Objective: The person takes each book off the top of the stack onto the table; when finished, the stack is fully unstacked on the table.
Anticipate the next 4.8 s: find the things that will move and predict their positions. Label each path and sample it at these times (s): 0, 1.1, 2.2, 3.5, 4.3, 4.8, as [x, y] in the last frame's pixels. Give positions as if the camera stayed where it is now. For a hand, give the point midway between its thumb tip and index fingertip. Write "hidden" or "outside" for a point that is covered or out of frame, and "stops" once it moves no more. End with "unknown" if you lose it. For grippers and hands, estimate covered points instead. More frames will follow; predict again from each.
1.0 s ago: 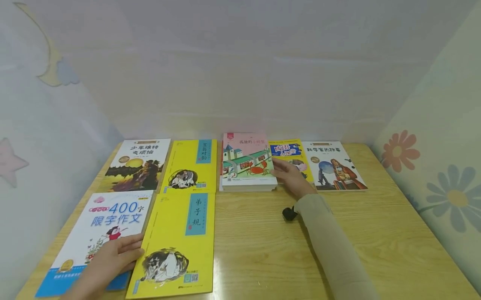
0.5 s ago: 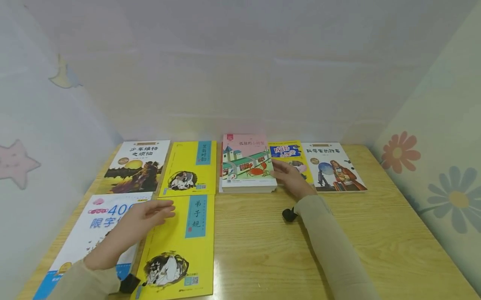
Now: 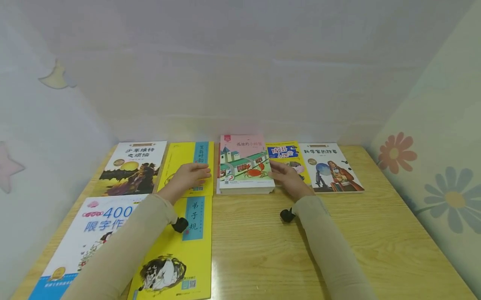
pink book with crab cover: [245, 160] [246, 159] [243, 156] [235, 213] [248, 239] [248, 239]
left hand: [202, 168] [211, 158] [215, 158] [199, 216] [215, 243] [211, 240]

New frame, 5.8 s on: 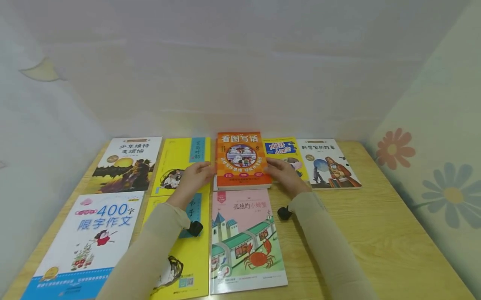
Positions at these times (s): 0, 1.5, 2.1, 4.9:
left hand: [206, 164] [209, 167] [206, 170] [211, 175]

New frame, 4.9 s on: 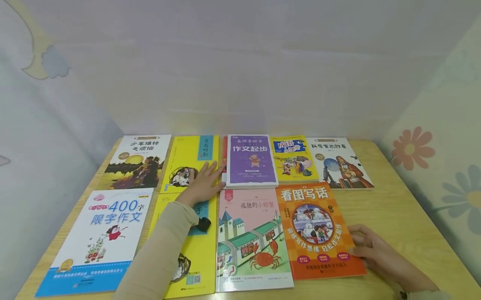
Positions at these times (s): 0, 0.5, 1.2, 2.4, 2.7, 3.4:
purple book with white border: [250, 159] [250, 159] [250, 159] [250, 159] [250, 158] [281, 160]

